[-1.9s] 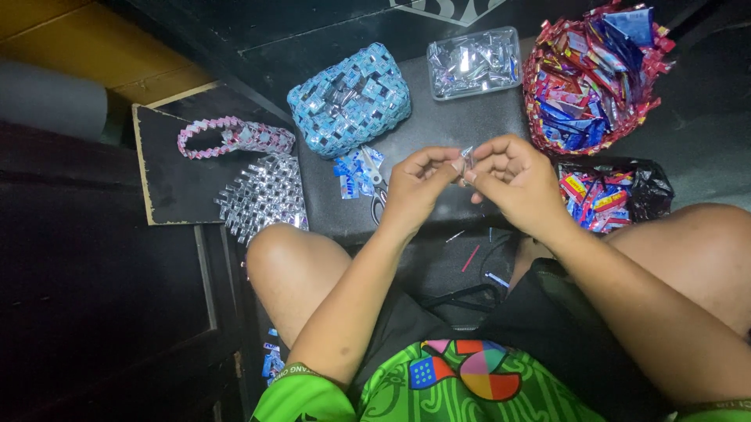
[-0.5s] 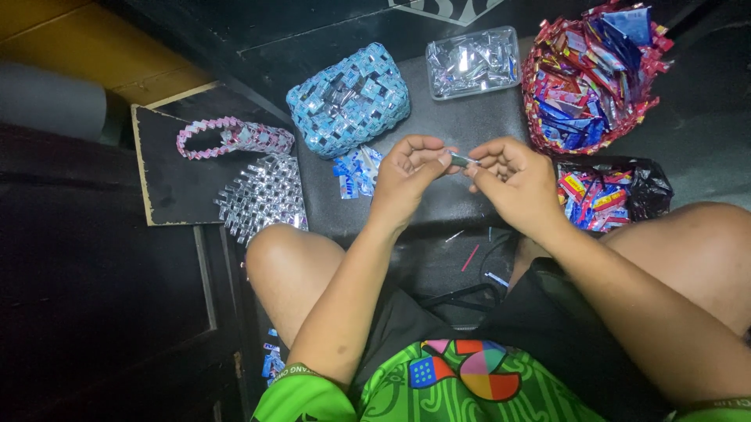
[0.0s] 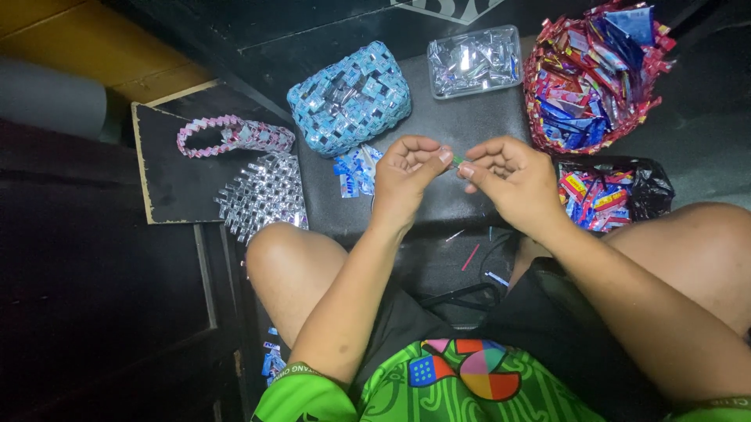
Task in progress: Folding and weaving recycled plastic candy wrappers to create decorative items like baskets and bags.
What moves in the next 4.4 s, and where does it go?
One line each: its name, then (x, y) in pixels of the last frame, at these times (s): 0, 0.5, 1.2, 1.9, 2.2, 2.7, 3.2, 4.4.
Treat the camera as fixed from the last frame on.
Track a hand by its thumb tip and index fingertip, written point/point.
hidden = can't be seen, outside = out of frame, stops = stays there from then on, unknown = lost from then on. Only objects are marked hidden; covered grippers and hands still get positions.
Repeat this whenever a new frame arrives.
folded silver wrapper strip: (458, 161) (463, 153) (463, 161) (464, 164) (465, 161) (470, 155) (467, 155) (449, 178)
flat black square block: hidden hidden hidden (486, 177) (486, 177) (486, 177) (486, 177) (466, 166)
left hand: (447, 155)/(435, 147) (456, 164)/(450, 134) (454, 169)/(456, 150) (454, 173)/(451, 166) (452, 169)/(448, 154) (454, 177)/(455, 153) (451, 170)/(452, 152) (445, 181)/(446, 182)
right hand: (468, 170)/(470, 156) (472, 165)/(473, 143) (477, 169)/(475, 156) (483, 167)/(478, 160) (484, 160)/(479, 154) (497, 153)/(489, 143) (491, 157)/(487, 141) (459, 191)/(469, 156)

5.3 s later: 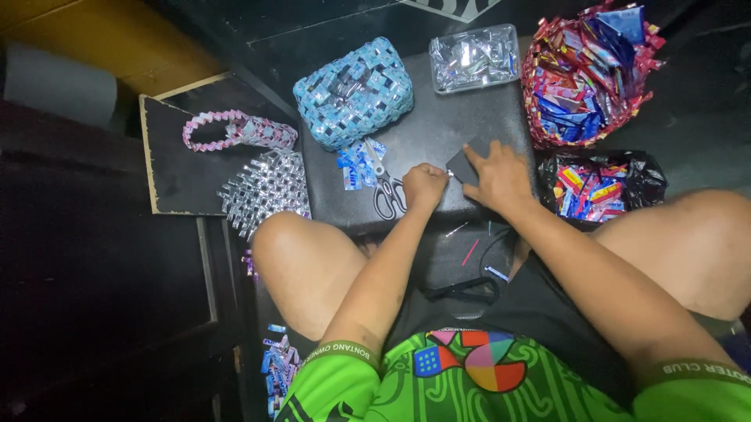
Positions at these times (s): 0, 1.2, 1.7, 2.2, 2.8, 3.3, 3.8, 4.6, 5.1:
flat black square block: (468, 162) (497, 147) (470, 152) (462, 154) (483, 139) (486, 137) stops
blue and silver candy wrapper: hidden hidden hidden hidden hidden hidden hidden (412, 148) (453, 166)
left hand: (441, 178)/(441, 178) (440, 175)/(444, 166) (440, 176)/(437, 168) (441, 175)/(441, 173) (444, 176)/(442, 173) (397, 157)/(397, 146) (359, 180)/(344, 176) (409, 152)/(405, 120) (446, 168)/(441, 138)
right hand: (462, 184)/(469, 148) (487, 169)/(506, 131) (465, 174)/(478, 135) (456, 179)/(468, 146) (477, 167)/(491, 131) (471, 118)/(474, 114) (486, 101)/(484, 92) (470, 150)/(460, 132) (463, 157)/(452, 143)

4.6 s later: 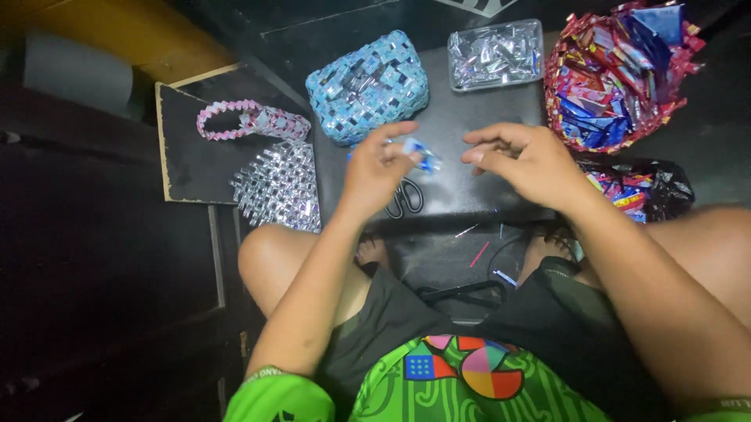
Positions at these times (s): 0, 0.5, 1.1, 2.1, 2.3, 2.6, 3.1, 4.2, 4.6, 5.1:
blue and silver candy wrapper: (420, 155) (461, 175) (463, 154) (461, 158) (462, 156) (461, 160) (456, 159) (453, 169) (453, 175) (450, 169)
left hand: (417, 159)/(414, 127) (453, 176)/(450, 146) (460, 171)/(444, 153) (464, 176)/(462, 177) (465, 178)/(463, 175) (454, 172)/(459, 165) (449, 167)/(446, 170) (451, 164)/(449, 158) (443, 171)/(442, 163) (444, 166)/(447, 156)
right hand: (479, 160)/(470, 141) (471, 166)/(461, 152) (480, 142)/(466, 129) (477, 137)/(466, 137) (484, 139)/(467, 127) (483, 159)/(462, 123) (476, 158)/(465, 132) (473, 163)/(460, 144) (463, 182)/(458, 156) (462, 168)/(464, 164)

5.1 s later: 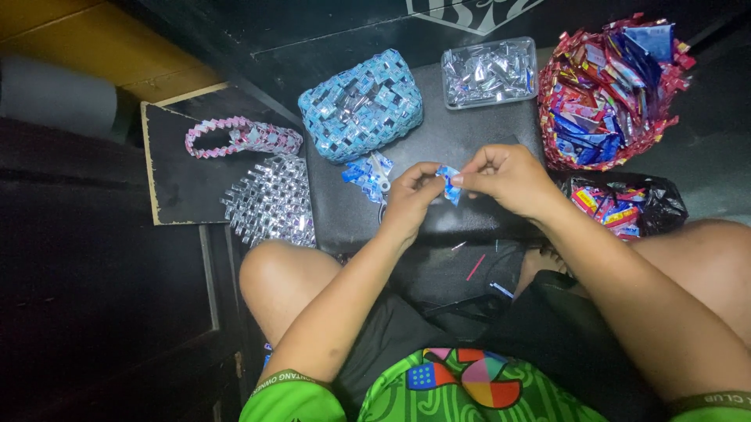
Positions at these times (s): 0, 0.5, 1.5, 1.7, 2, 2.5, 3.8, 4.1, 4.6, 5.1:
blue and silver candy wrapper: (449, 183) (451, 180) (456, 172) (459, 164) (451, 162) (461, 163) (474, 169) (475, 170) (465, 177) (471, 171)
left hand: (443, 180)/(446, 170) (446, 174)/(442, 168) (445, 170)/(446, 165) (456, 175)/(446, 161) (446, 168)/(443, 157) (463, 177)/(451, 184) (476, 182)/(467, 193) (469, 175)/(465, 188) (458, 172)/(456, 194) (466, 178)/(461, 191)
right hand: (462, 183)/(464, 178) (461, 177)/(463, 172) (464, 172)/(466, 167) (469, 161)/(473, 156) (462, 167)/(467, 169) (479, 153)/(479, 153) (487, 160)/(479, 153) (488, 167)/(480, 156) (480, 175)/(479, 164) (493, 167)/(487, 160)

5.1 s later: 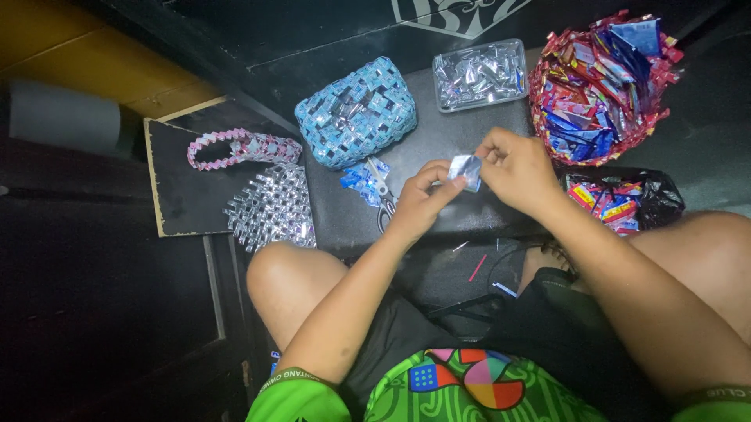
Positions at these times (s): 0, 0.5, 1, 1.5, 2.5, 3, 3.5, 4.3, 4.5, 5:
blue and silver candy wrapper: (466, 171) (463, 167) (452, 166) (461, 172) (456, 179) (455, 185) (451, 197) (450, 187) stops
left hand: (461, 178)/(457, 191) (461, 179)/(456, 184) (441, 165)/(428, 149) (447, 176)/(437, 150) (435, 177)/(437, 165) (435, 184)/(436, 178) (433, 196)/(437, 190) (436, 193)/(443, 186) (446, 194)/(441, 177) (445, 189)/(447, 177)
right hand: (488, 167)/(482, 160) (485, 154)/(465, 147) (472, 177)/(458, 145) (480, 165)/(469, 145) (484, 170)/(475, 162) (477, 175)/(471, 172) (464, 190)/(461, 188) (465, 194)/(468, 196) (464, 201)/(465, 196) (463, 212)/(461, 199)

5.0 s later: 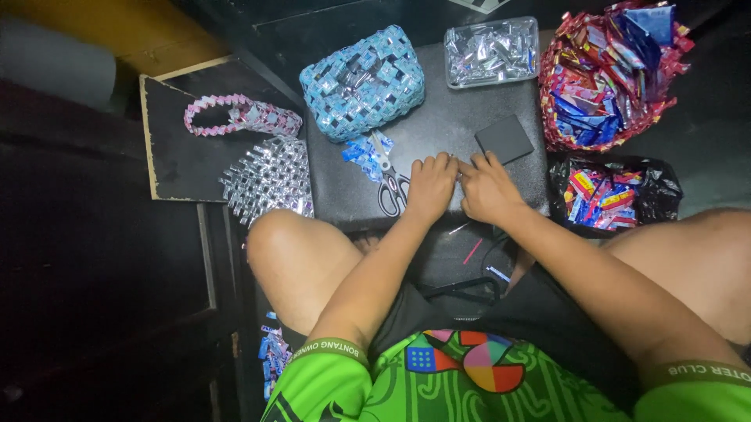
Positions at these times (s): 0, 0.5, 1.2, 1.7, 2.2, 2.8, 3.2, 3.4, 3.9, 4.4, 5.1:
flat black square block: (503, 140) (503, 140) (502, 136) (486, 156) (521, 147) stops
left hand: (451, 170)/(453, 158) (456, 169)/(451, 149) (460, 174)/(458, 156) (461, 173)/(456, 155) (460, 176)/(457, 158) (462, 180)/(456, 158) (456, 175)/(452, 170) (456, 178)/(453, 171) (456, 176)/(453, 170) (455, 179)/(452, 174) (456, 178)/(459, 165)
right hand: (467, 194)/(466, 180) (470, 200)/(464, 182) (492, 157)/(498, 142) (482, 184)/(481, 143) (467, 171)/(466, 158) (464, 173)/(466, 159) stops

